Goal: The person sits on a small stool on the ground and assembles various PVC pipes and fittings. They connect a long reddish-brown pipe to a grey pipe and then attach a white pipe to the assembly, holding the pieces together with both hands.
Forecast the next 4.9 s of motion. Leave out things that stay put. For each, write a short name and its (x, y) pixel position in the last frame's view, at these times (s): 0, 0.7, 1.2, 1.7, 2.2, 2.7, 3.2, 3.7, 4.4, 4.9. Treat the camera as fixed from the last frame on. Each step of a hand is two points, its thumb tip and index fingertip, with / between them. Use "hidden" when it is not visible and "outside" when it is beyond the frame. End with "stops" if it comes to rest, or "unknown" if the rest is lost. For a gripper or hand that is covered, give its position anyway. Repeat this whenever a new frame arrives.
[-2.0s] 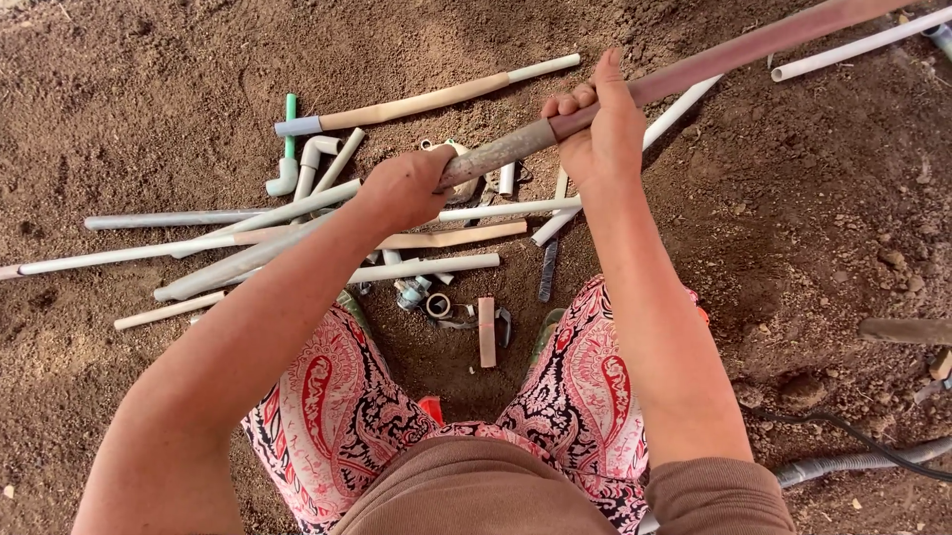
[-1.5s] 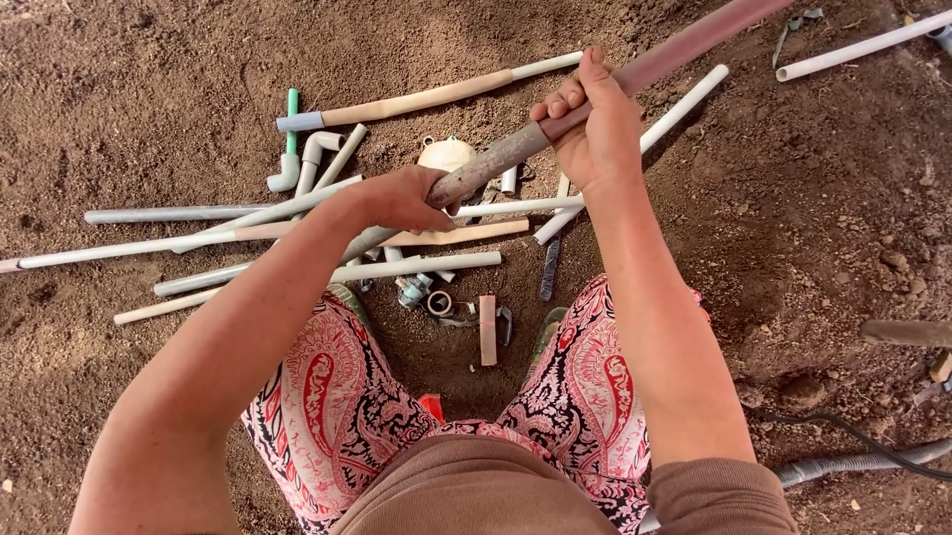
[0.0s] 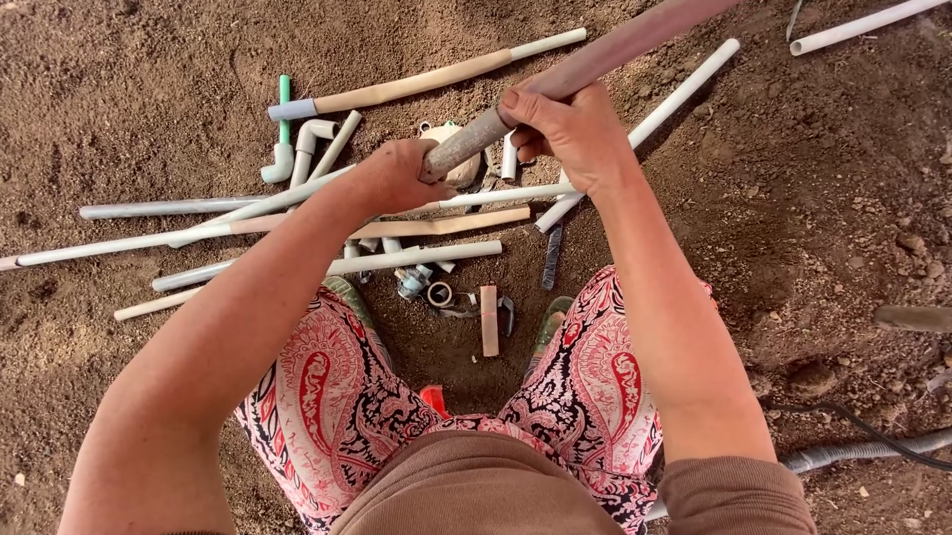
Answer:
joined grey and reddish-brown pipe: (500, 119) (509, 97) (509, 106) (508, 105) (514, 105) (514, 110) (515, 109) (511, 98) (505, 104) (506, 79)
left hand: (449, 196)/(441, 182) (457, 145)/(444, 118) (462, 168)/(451, 147) (465, 176)/(455, 160) (448, 149)/(433, 140) (461, 171)/(446, 152) (469, 176)/(457, 148) (469, 172)/(456, 143) (459, 175)/(451, 147) (472, 162)/(455, 132)
right hand: (504, 102)/(504, 103) (526, 69)/(523, 81) (517, 76)/(513, 90) (517, 79)/(513, 94) (527, 75)/(518, 102) (525, 88)/(517, 107) (521, 83)/(516, 104) (538, 52)/(537, 78) (527, 72)/(521, 89) (506, 89)/(506, 86)

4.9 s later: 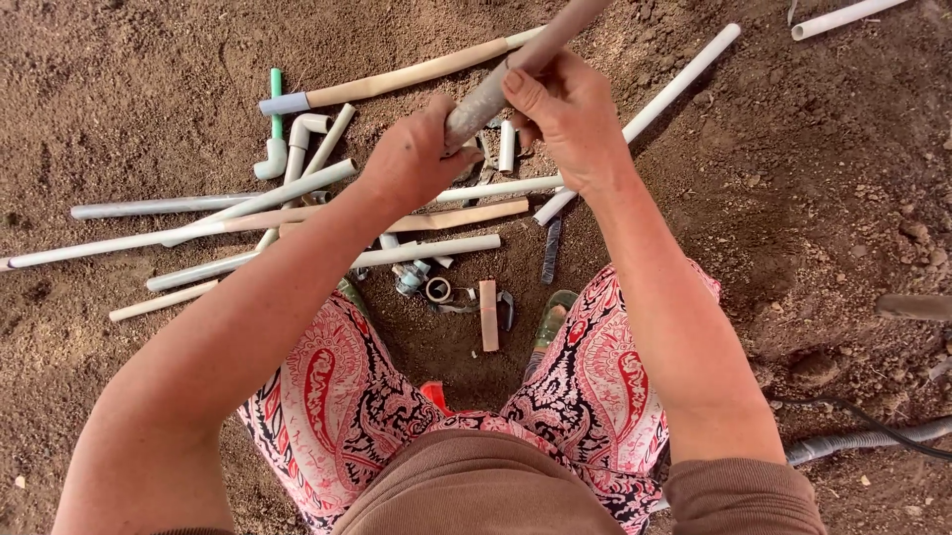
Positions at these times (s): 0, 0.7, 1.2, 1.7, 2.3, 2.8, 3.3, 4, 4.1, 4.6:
joined grey and reddish-brown pipe: (509, 71) (491, 60) (522, 50) (494, 104) (548, 32) (614, 33) (469, 100) (485, 106) (482, 106) (480, 117)
left hand: (474, 157)/(456, 126) (474, 144)/(458, 107) (502, 136)/(479, 97) (495, 133)/(484, 102) (460, 86)/(447, 89) (463, 104)/(457, 87) (472, 123)/(483, 89) (443, 74)/(448, 62) (444, 74)/(449, 63) (426, 55)/(431, 68)
right hand: (509, 81)/(508, 78) (485, 107)/(494, 71) (462, 174)/(461, 133) (472, 167)/(460, 102) (510, 63)/(498, 70) (609, 15)/outside (507, 171)/(497, 143) (514, 182)/(515, 154) (510, 183)/(512, 155) (504, 190)/(513, 161)

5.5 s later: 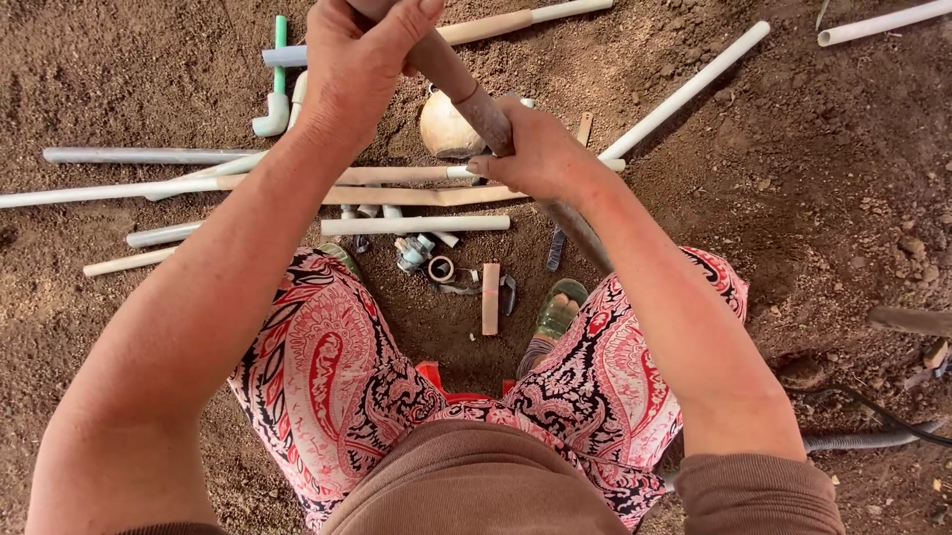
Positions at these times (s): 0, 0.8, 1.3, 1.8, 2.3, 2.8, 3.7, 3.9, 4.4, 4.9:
joined grey and reddish-brown pipe: (469, 95) (509, 115) (517, 118) (515, 116) (513, 120) (511, 115) (510, 114) (509, 117) stops
left hand: outside/(424, 38) (483, 59)/(468, 43) (505, 103)/(497, 65) (505, 77)/(493, 64) (494, 44)/(469, 79) (474, 22)/(460, 32) outside outside/(354, 26) outside/(359, 16) outside/(376, 17)
right hand: (474, 172)/(479, 135) (517, 201)/(518, 180) (518, 200)/(517, 180) (510, 196)/(513, 170) (512, 197)/(520, 177) (509, 187)/(507, 149) (513, 187)/(513, 156) stops

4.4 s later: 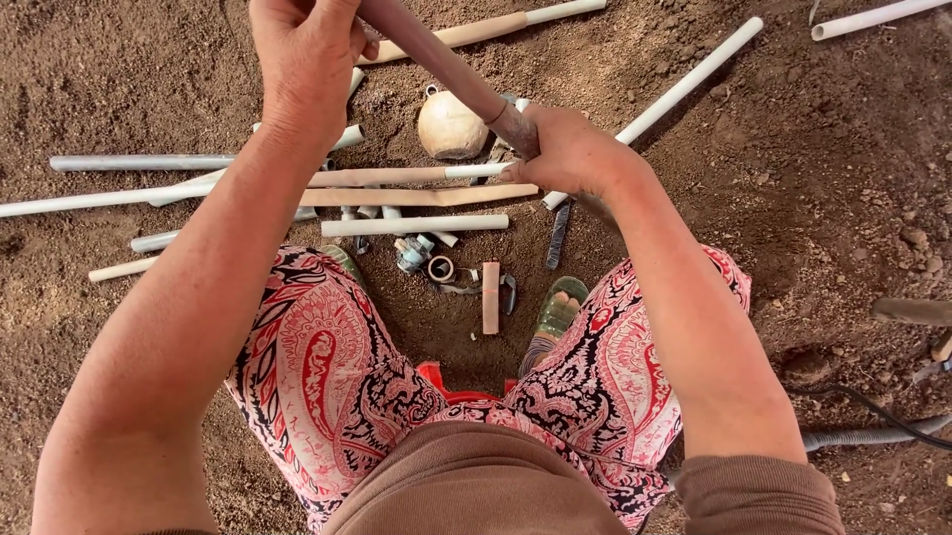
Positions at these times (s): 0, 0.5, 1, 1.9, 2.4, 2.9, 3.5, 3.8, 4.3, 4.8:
joined grey and reddish-brown pipe: (497, 113) (499, 118) (587, 20) (766, 17) (684, 13) (658, 32) (655, 39) (607, 46) stops
left hand: outside/(346, 12) outside/(363, 12) (465, 61)/(438, 41) (527, 115)/(524, 13) (482, 133)/(488, 95) (462, 107)/(454, 79) (458, 127)/(451, 93) (434, 135)/(419, 108) (435, 138)/(420, 115) (439, 137)/(432, 114)
right hand: (505, 182)/(511, 152) (504, 184)/(510, 156) (527, 74)/(549, 47) outside outside outside outside (629, 2)/(618, 20) (620, 6)/(619, 30) outside

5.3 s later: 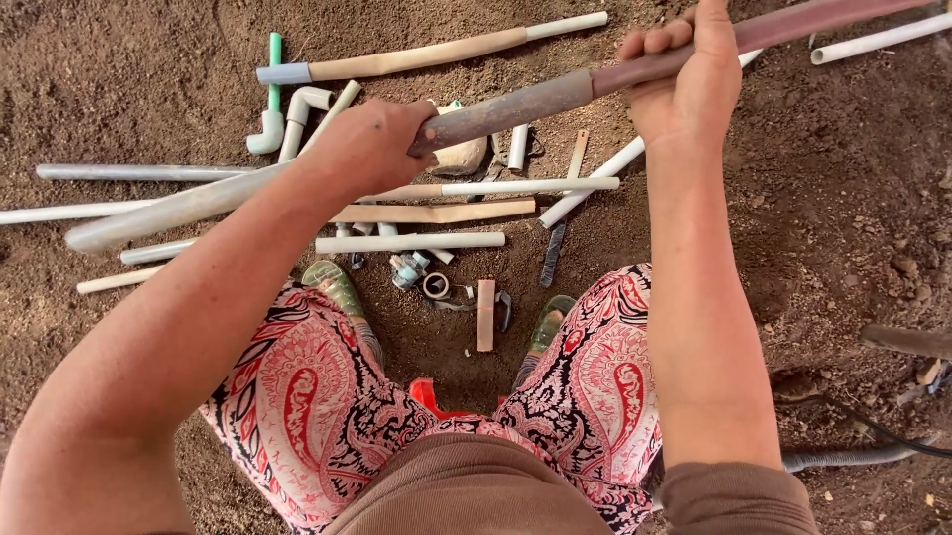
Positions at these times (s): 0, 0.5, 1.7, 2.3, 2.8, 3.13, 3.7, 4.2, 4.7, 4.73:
joined grey and reddish-brown pipe: (591, 83) (583, 84) (557, 53) (546, 59) (534, 53) (529, 54) (531, 45) (527, 39) (518, 42) (519, 42)
left hand: (429, 159)/(422, 139) (416, 149)/(414, 132) (401, 91)/(393, 82) (406, 87)/(391, 71) (397, 98)/(387, 76) (392, 105)/(384, 80) (400, 100)/(388, 76) (398, 104)/(385, 75) (392, 102)/(380, 88) (392, 102)/(381, 89)
right hand: outside/(693, 15) outside/(685, 8) outside outside/(594, 31) (554, 10)/(555, 33) (550, 14)/(554, 30) outside/(585, 22) outside outside outside

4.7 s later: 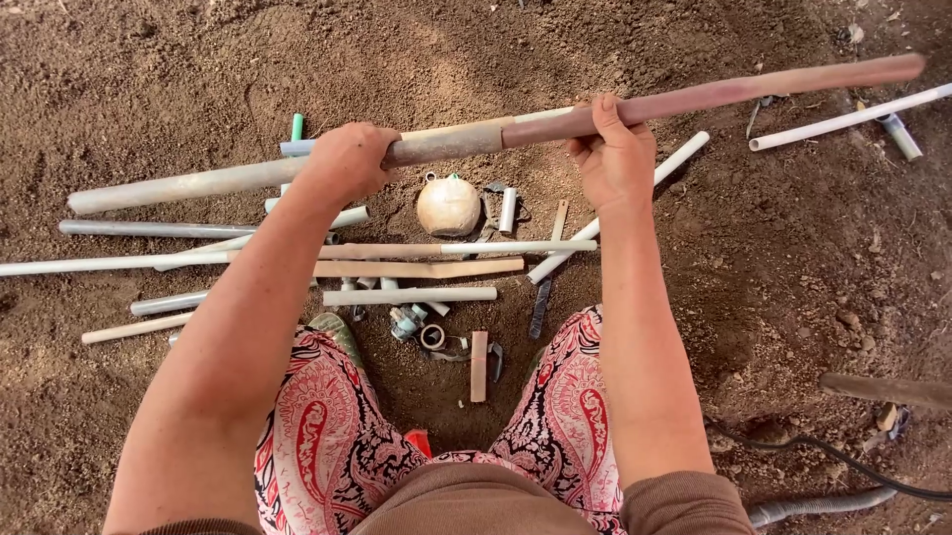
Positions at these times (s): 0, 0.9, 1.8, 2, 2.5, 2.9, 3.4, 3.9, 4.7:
joined grey and reddish-brown pipe: (501, 135) (490, 142) (469, 140) (456, 145) (457, 148) (454, 147) (463, 144) (490, 138) (507, 134)
left hand: (399, 177)/(390, 167) (386, 182)/(376, 171) (370, 184)/(362, 171) (357, 185)/(355, 173) (357, 189)/(352, 174) (354, 190)/(350, 175) (366, 190)/(359, 176) (390, 192)/(384, 180) (406, 197)/(402, 174)
right hand: (598, 98)/(604, 100) (669, 89)/(655, 94) (703, 91)/(687, 86) (691, 93)/(686, 93) (719, 93)/(710, 94) (750, 99)/(725, 97) (649, 95)/(647, 99) (570, 112)/(572, 109) (513, 120)/(524, 124)

